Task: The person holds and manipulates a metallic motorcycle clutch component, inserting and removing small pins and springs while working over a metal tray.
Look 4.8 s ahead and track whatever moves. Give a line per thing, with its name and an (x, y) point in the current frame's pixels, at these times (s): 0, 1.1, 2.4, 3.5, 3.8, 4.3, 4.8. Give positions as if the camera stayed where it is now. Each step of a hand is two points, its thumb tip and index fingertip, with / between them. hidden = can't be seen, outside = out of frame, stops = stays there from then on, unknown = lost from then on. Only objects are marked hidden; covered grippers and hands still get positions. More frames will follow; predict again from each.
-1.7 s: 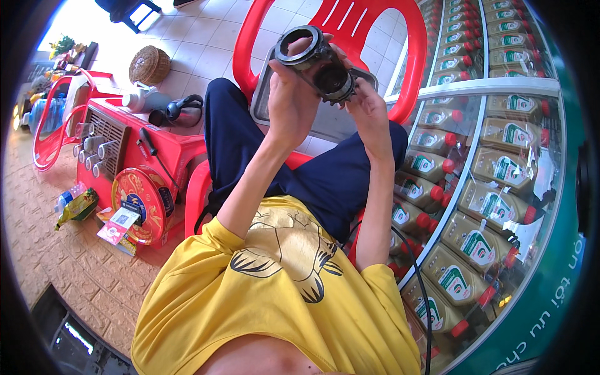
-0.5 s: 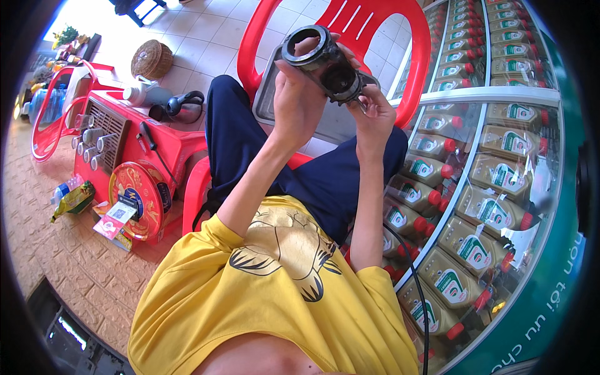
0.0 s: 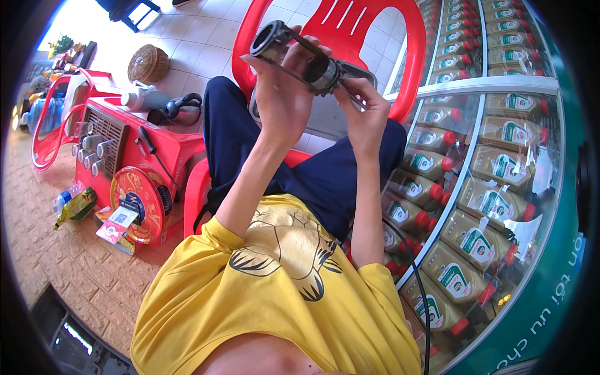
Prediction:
long steel bolt: (354, 97) (357, 102) (365, 96) (375, 102) (364, 109) (388, 105) (377, 106)
left hand: (238, 58)/(298, 30) (228, 55)/(280, 30) (220, 55)/(272, 25) (224, 59)/(268, 31) (225, 63)/(272, 31) (227, 52)/(270, 34) (231, 54)/(269, 34)
right hand: (334, 87)/(336, 81) (328, 86)/(332, 83) (335, 85)/(340, 81) (339, 79)/(347, 78) (324, 100)/(328, 100) (343, 82)/(353, 78) (339, 84)/(344, 80)

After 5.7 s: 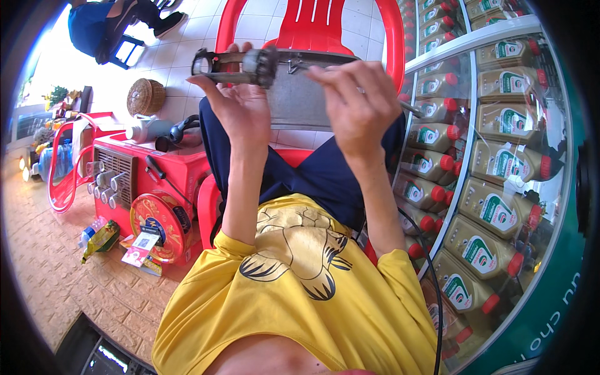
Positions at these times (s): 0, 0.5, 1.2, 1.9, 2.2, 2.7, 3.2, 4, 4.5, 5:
cylindrical metal clutch part with gear teeth: (234, 67) (235, 75) (279, 93) (284, 97) stops
long steel bolt: (364, 91) (347, 78) (314, 101) stops
left hand: (186, 83)/(227, 50) (210, 69)/(227, 64) (285, 78)/(269, 87) (295, 89)/(272, 88) (297, 94)/(274, 90) (275, 101)/(252, 95) (239, 116)/(221, 114) (245, 120)/(241, 115) (257, 152)/(257, 150) unknown
right hand: (316, 76)/(323, 72) (347, 51)/(349, 50) (318, 79)/(323, 85) (312, 87)/(320, 88) (320, 90)/(327, 91) (348, 110)/(346, 113) (335, 136)/(337, 134) (305, 142)/(305, 138) (361, 125)/(362, 123) (360, 128)/(361, 123)

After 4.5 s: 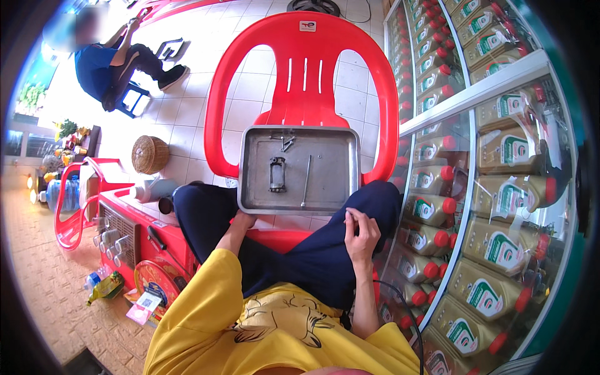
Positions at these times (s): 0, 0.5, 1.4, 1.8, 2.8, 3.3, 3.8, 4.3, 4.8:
right hand: (349, 214)/(350, 212) (348, 217)/(349, 212) (349, 214)/(350, 209) (350, 213)/(352, 208) (345, 207)/(350, 201) (305, 209)/(305, 202) (314, 216)/(310, 209) (300, 209)/(305, 198) (291, 156)/(288, 146)

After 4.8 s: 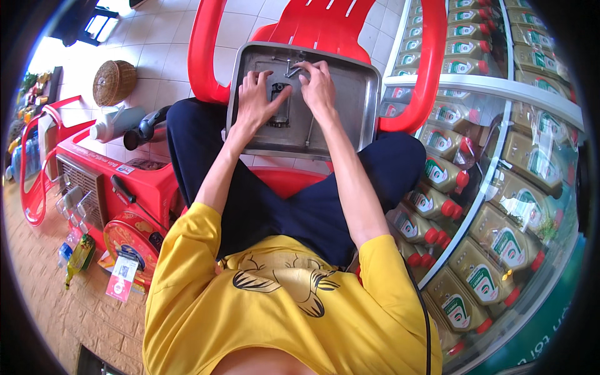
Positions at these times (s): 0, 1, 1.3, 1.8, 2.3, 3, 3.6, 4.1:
cylindrical metal clutch part with gear teeth: (280, 105) (297, 84) (295, 64) stops
short steel bolt: (293, 71) (334, 62) (345, 44) (321, 49) (320, 50) stops
left hand: (290, 91)/(268, 71) (298, 62)/(305, 71) (276, 43)/(303, 55) (289, 49)/(309, 62) (298, 49)/(303, 58) (300, 49)/(301, 53) stops
right hand: (302, 78)/(300, 67) (334, 68)/(335, 63) (351, 49)/(349, 44) (327, 54)/(328, 46) (325, 48)/(330, 58) (327, 51)/(331, 69) (325, 48)/(328, 54) (325, 55)/(330, 58)

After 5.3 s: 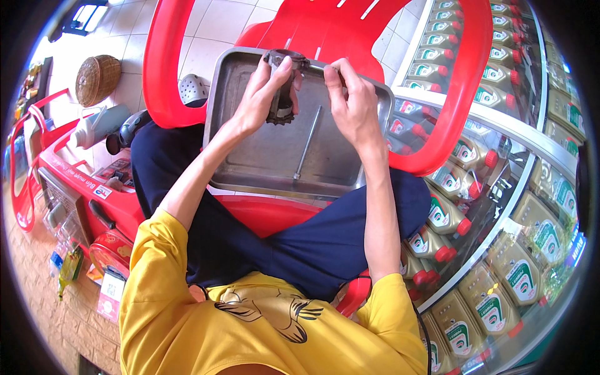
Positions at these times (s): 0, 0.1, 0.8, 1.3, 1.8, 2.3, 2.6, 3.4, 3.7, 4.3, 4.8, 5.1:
cylindrical metal clutch part with gear teeth: (282, 89) (282, 89) (295, 76) (297, 77) (293, 80) (284, 92) (283, 93) (297, 82) (298, 84) (304, 87) stops
short steel bolt: (322, 67) (322, 67) (331, 74) (332, 76) (330, 68) (326, 71) (324, 71) (332, 77) (333, 79) (338, 84) stops
left hand: (288, 62)/(292, 64) (291, 67)/(291, 63) (311, 95)/(292, 57) (314, 100)/(292, 60) (309, 88)/(295, 58) (302, 66)/(299, 65) (299, 64)/(298, 66) (315, 99)/(300, 66) (316, 101)/(300, 68) (317, 106)/(304, 73) stops
right hand: (328, 65)/(331, 77) (330, 66)/(333, 84) (342, 62)/(336, 83) (344, 63)/(335, 95) (342, 59)/(340, 83) (334, 66)/(336, 80) (334, 66)/(337, 82) (344, 67)/(340, 79) (344, 69)/(338, 88) (344, 76)/(341, 88) (347, 72)/(345, 89) (343, 72)/(339, 89)

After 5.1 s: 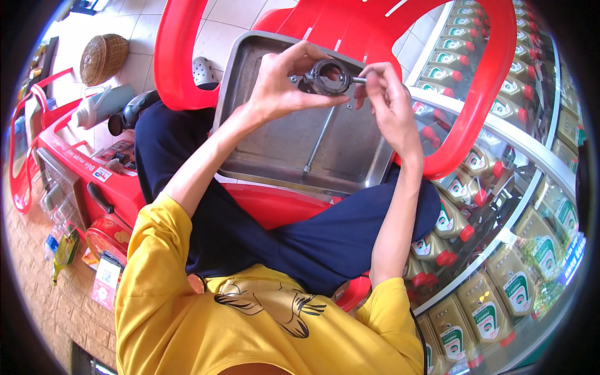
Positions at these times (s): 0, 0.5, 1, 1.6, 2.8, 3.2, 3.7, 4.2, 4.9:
cylindrical metal clutch part with gear teeth: (325, 79) (324, 78) (328, 83) (327, 81) (325, 80) (332, 84) (334, 94) (330, 79) (329, 67)
short steel bolt: (361, 81) (359, 80) (362, 89) (360, 84) (361, 80) (364, 87) (373, 103) (372, 83) (373, 67)
left hand: (339, 101)/(330, 67) (336, 101)/(327, 64) (338, 104)/(331, 69) (340, 103)/(332, 68) (339, 101)/(331, 64) (345, 105)/(340, 68) (346, 118)/(341, 81) (349, 96)/(340, 63) (350, 85)/(338, 50)
right hand: (371, 68)/(362, 85) (365, 71)/(360, 81) (360, 74)/(361, 87) (363, 77)/(362, 84) (360, 82)/(366, 88) (368, 86)/(365, 88) (373, 113)/(377, 97) (445, 141)/(453, 135) (435, 137)/(438, 136)

